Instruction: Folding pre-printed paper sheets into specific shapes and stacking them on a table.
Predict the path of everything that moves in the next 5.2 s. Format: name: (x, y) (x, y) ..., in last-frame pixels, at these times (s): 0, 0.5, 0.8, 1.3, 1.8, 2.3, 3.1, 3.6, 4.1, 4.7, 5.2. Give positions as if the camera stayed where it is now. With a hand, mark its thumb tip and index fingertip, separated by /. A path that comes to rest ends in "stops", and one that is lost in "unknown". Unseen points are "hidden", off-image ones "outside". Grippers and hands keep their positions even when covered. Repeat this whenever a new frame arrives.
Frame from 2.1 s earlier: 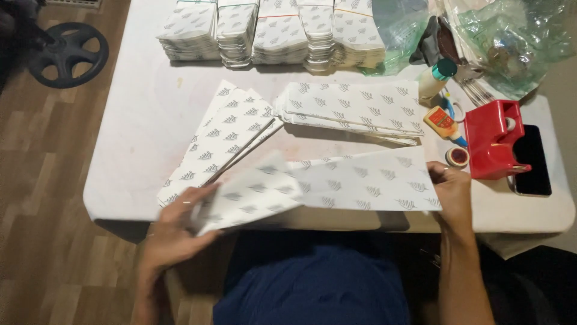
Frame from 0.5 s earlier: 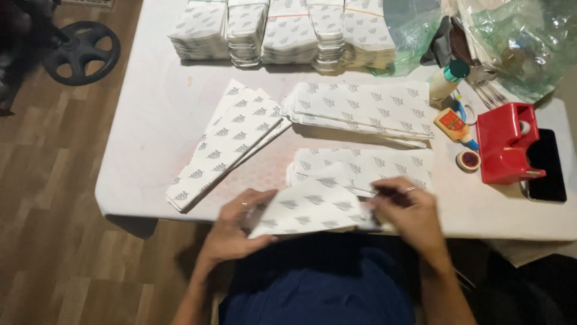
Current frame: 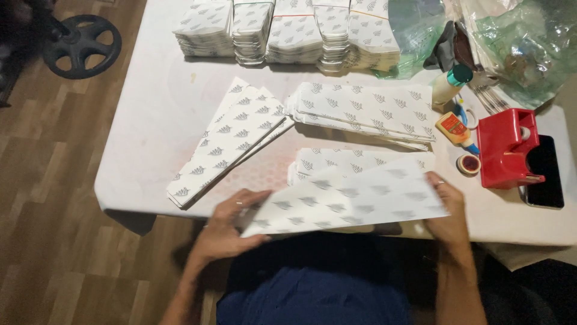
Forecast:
bundle of folded printed paper sheets: (298, 208) (284, 204) (324, 207) (232, 183) (325, 208) (236, 188) (316, 208) (267, 195) (325, 209) (242, 196) (345, 165)
folded printed paper sheet: (388, 191) (375, 170) (375, 170) hidden hidden hidden hidden hidden hidden hidden hidden
folded printed paper sheet: hidden hidden hidden hidden hidden (378, 176) (356, 164) hidden hidden hidden hidden
folded printed paper sheet: hidden hidden hidden hidden hidden hidden (393, 194) (372, 167) (372, 167) hidden hidden
folded printed paper sheet: hidden hidden hidden hidden hidden hidden hidden hidden hidden (389, 172) (547, 168)
left hand: (266, 234)/(268, 191) (258, 233)/(253, 188) (294, 239)/(294, 193) (215, 223)/(205, 180) (294, 233)/(297, 192) (217, 224)/(207, 186) (284, 237)/(285, 192) (237, 229)/(231, 190) (288, 238)/(287, 194) (221, 222)/(215, 182) (310, 191)/(311, 142)
right hand: (414, 196)/(412, 185) (422, 183)/(423, 178) (377, 204)/(376, 196) (443, 183)/(444, 180) (378, 203)/(379, 196) (438, 181)/(448, 168) (398, 200)/(402, 185) (444, 178)/(446, 176) (388, 197)/(390, 189) (457, 180)/(466, 165) (567, 204)/(565, 177)

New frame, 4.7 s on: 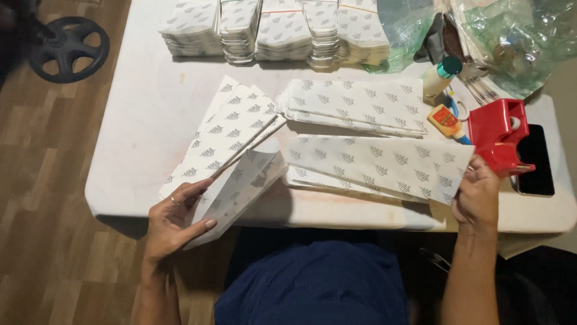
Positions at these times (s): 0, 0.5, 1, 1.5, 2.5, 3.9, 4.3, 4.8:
bundle of folded printed paper sheets: (236, 194) (339, 159) (328, 175) hidden hidden hidden hidden hidden
bundle of folded printed paper sheets: (221, 137) (221, 137) (221, 137) (221, 137) (221, 137) (217, 126) (307, 172) (335, 187)
folded printed paper sheet: (383, 165) (539, 156) (418, 173) (448, 182) (370, 167) (374, 151) stops
left hand: (216, 221)/(208, 181) (304, 187)/(303, 138) (300, 178)/(276, 132) (313, 187)/(306, 158) (325, 209)/(324, 143) (221, 160)/(193, 125) (267, 211)/(267, 171) (288, 226)/(287, 175)
right hand: (450, 171)/(459, 155) (558, 191)/(555, 164) (498, 183)/(502, 154) (480, 183)/(495, 167) (413, 166)/(421, 148) (339, 188)/(339, 148) (350, 171)/(353, 152) (370, 185)/(369, 171)

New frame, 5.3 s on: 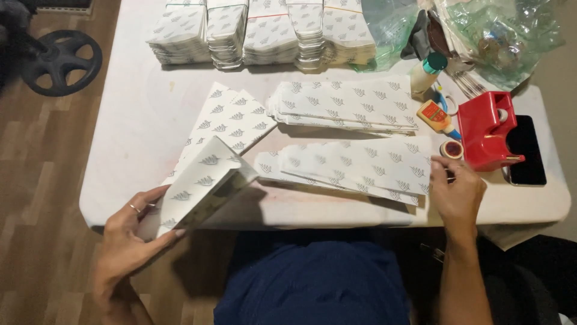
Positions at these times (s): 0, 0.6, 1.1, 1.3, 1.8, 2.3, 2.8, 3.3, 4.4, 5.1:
bundle of folded printed paper sheets: (203, 190) (305, 198) (217, 192) (285, 202) (312, 204) (203, 191) (309, 201) (204, 202) (314, 205) (310, 207)
folded printed paper sheet: (356, 165) (364, 156) hidden hidden hidden hidden hidden hidden hidden hidden
left hand: (186, 232)/(173, 187) (276, 236)/(275, 186) (202, 230)/(188, 188) (260, 236)/(255, 189) (282, 241)/(279, 188) (190, 234)/(174, 190) (276, 237)/(272, 190) (179, 243)/(166, 203) (278, 242)/(276, 193) (273, 244)/(271, 196)
right hand: (435, 165)/(433, 157) (362, 191)/(361, 180) (428, 166)/(433, 155) (362, 190)/(370, 177) (364, 194)/(362, 184) (426, 165)/(431, 153) (363, 194)/(363, 184) (417, 164)/(412, 160) (367, 190)/(365, 170) (369, 188)/(364, 189)

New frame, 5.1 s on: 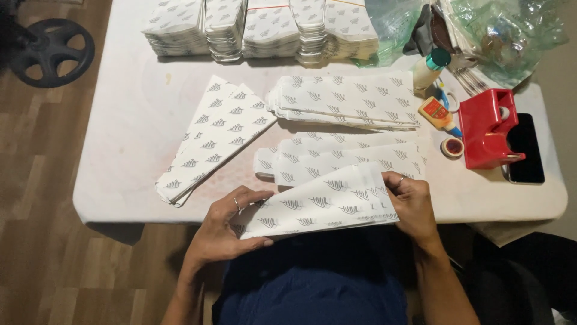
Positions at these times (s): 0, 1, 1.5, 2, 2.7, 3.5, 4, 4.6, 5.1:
bundle of folded printed paper sheets: (311, 204) (263, 202) (260, 204) (285, 202) (294, 207) (302, 205) (364, 159) (352, 145) (352, 145)
folded printed paper sheet: (379, 191) (344, 153) (344, 153) hidden hidden hidden hidden hidden hidden
folded printed paper sheet: hidden hidden (368, 180) (344, 153) (344, 153) (344, 153) hidden hidden hidden
folded printed paper sheet: hidden hidden hidden hidden hidden hidden (556, 159) (371, 181) (322, 190)
left hand: (274, 241)/(272, 192) (228, 240)/(220, 197) (227, 236)/(222, 194) (251, 236)/(245, 192) (236, 241)/(234, 204) (250, 238)/(250, 196) (322, 181)/(326, 136) (336, 199)/(349, 168) (282, 230)/(279, 190)
right hand: (370, 184)/(365, 185) (406, 155)/(401, 153) (409, 169)/(398, 164) (376, 178)/(381, 166) (400, 166)/(398, 159) (375, 190)/(373, 176) (515, 210)/(516, 207) (403, 186)/(408, 171) (372, 175)/(376, 165)

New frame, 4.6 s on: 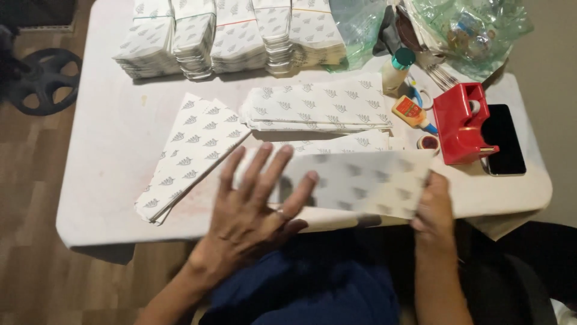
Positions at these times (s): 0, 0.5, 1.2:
folded printed paper sheet: (352, 183) (297, 196) (180, 207)
left hand: (302, 205)/(305, 174) (259, 239)/(252, 199) (147, 254)/(138, 226)
right hand: (382, 186)/(387, 171) (347, 177)/(350, 167) (382, 148)/(386, 140)

